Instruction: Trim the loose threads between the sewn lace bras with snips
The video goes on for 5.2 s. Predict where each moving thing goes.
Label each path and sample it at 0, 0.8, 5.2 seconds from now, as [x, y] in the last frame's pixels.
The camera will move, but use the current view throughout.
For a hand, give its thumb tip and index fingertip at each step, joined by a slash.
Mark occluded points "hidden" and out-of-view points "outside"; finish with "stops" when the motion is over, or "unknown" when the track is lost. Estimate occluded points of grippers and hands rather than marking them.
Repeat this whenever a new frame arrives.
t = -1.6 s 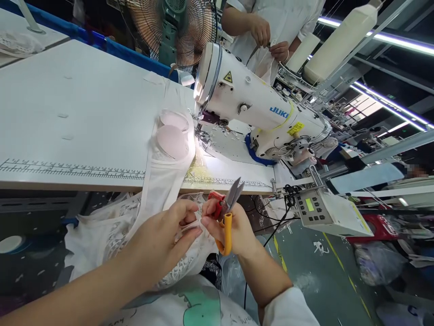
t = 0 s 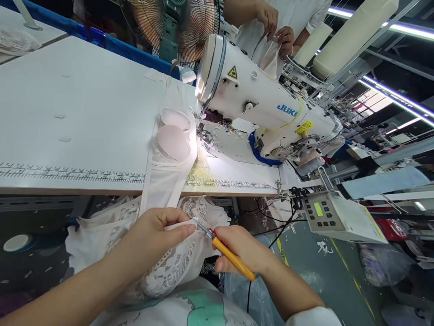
scissors with orange and red handles: [218, 243] [216, 244] [199, 143]
pale lace bra: [173, 263] [174, 262] [130, 142]
left hand: [197, 226]/[186, 240] [198, 226]/[186, 235] [157, 126]/[162, 116]
right hand: [205, 272]/[222, 254] [203, 262]/[221, 254] [193, 153]/[201, 147]

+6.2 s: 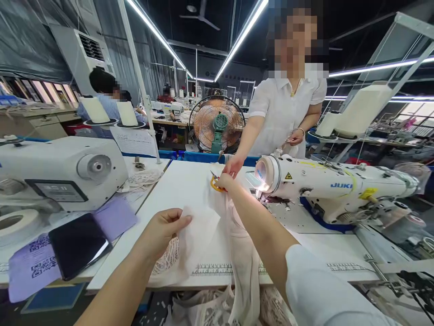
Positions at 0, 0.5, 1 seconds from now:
scissors with orange and red handles: [231, 171] [213, 152] hidden
pale lace bra: [186, 246] [205, 239] [219, 234]

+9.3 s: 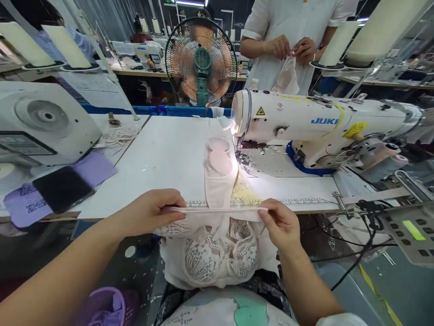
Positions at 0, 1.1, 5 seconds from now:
pale lace bra: [214, 226] [225, 262] [219, 250]
left hand: [184, 213]/[180, 214] [193, 242]/[188, 246] unknown
right hand: [260, 213]/[256, 213] [277, 241]/[275, 244] [264, 226]/[264, 229]

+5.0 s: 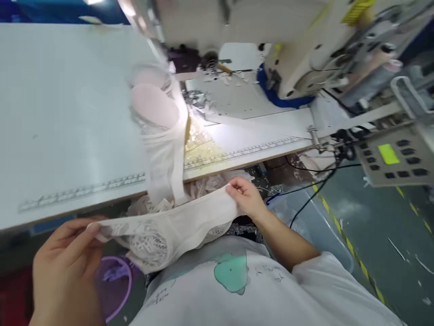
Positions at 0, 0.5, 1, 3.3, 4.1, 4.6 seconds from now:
pale lace bra: [170, 234] [163, 239] [205, 234] [127, 206] [194, 268] [193, 255]
right hand: [225, 188]/[226, 191] [232, 196]/[230, 197] [232, 198]/[231, 201] unknown

